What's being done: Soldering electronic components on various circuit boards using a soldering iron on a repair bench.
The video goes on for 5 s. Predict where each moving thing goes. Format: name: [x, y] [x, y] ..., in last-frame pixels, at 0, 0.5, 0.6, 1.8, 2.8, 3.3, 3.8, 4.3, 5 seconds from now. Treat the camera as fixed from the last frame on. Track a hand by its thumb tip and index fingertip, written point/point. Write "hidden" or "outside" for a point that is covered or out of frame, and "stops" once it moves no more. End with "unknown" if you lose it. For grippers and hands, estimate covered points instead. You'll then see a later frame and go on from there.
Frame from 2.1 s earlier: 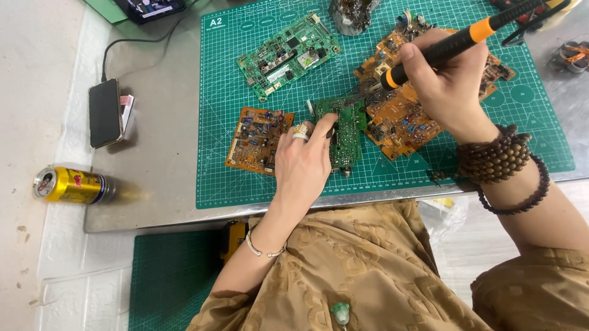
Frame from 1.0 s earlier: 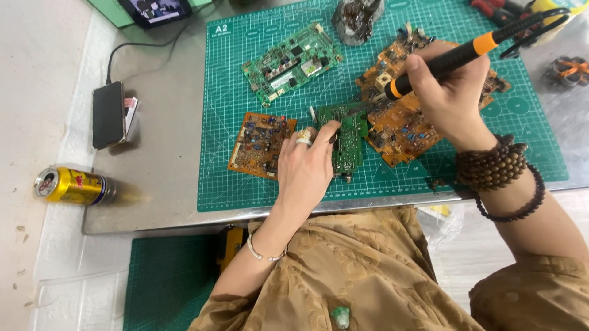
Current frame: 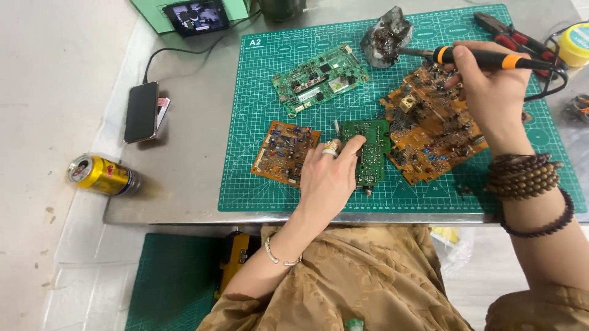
black and orange soldering iron: [474, 57] [473, 56] [474, 56] [466, 58] [469, 59] [468, 59] [481, 58] [475, 77] [458, 80]
right hand: [457, 48]/[453, 47] [451, 48]/[449, 38] [450, 48]/[448, 38] [444, 51]/[443, 41] [444, 51]/[444, 42] [444, 51]/[444, 42] [464, 46]/[463, 44] [467, 55]/[450, 79] [450, 62]/[441, 84]

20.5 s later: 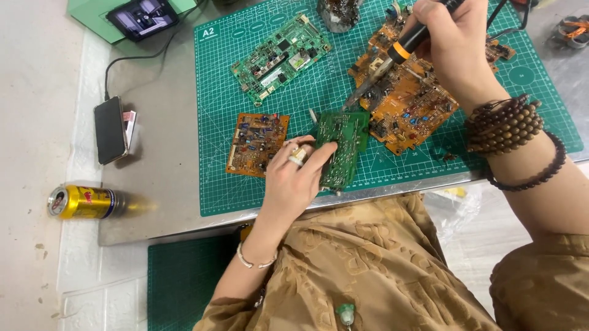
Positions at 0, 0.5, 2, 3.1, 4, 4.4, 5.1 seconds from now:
black and orange soldering iron: [426, 26] [423, 30] [427, 25] [423, 27] [418, 36] [417, 34] [406, 41]
dark green circuit board: [339, 147] [322, 164] [314, 155] [309, 147] [279, 159] [277, 159] [284, 154]
small orange circuit board: [258, 144] [258, 144] [258, 144] [250, 135] [225, 122] [223, 117] [223, 117]
light green circuit board: [281, 59] [281, 59] [281, 59] [281, 59] [272, 61] stops
tiny pinkish-tan circuit board: hidden [287, 136] [287, 136] [287, 129] [271, 127] [268, 122] [268, 122]
left hand: [315, 153]/[332, 146] [284, 186]/[307, 166] [293, 160]/[302, 142] [311, 163]/[317, 150] [264, 149]/[262, 151] [256, 155]/[253, 156] [270, 154]/[267, 146]
right hand: [418, 4]/[410, 36] [416, 7]/[417, 31] [420, 2]/[418, 28] [420, 2]/[413, 33] [415, 9]/[423, 14] [415, 10]/[418, 18] [399, 20]/[391, 48]

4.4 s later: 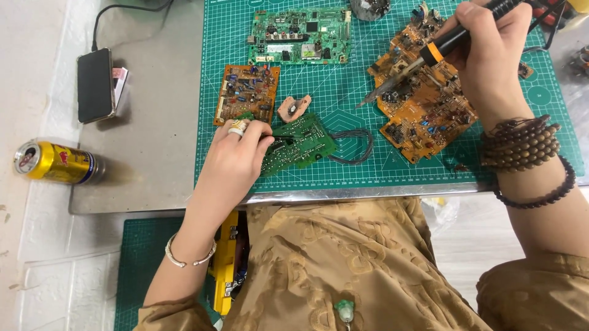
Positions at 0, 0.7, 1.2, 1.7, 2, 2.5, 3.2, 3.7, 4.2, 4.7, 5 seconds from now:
black and orange soldering iron: [458, 35] [447, 41] [452, 39] [451, 39] [430, 49] [422, 52] stops
dark green circuit board: [291, 145] [299, 141] [303, 134] [300, 135] [302, 136] [301, 136] [302, 135] stops
black tweezers: [278, 142] [284, 137] [294, 132] [293, 130] [294, 131] [291, 130] [293, 130] [298, 129] stops
left hand: [269, 138]/[265, 138] [284, 138]/[281, 130] [291, 134]/[286, 129] [291, 133]/[292, 125] [293, 133]/[291, 125] [289, 134]/[289, 125] [292, 133]/[292, 124] [294, 134]/[294, 127] stops
right hand: [463, 9]/[462, 19] [445, 16]/[429, 45] [448, 14]/[430, 46] [441, 15]/[425, 44] [411, 35]/[400, 57] [403, 41]/[392, 63] [403, 41]/[392, 62] [404, 39]/[394, 63] [403, 39]/[391, 62] [401, 40]/[389, 63] [403, 39]/[393, 60]

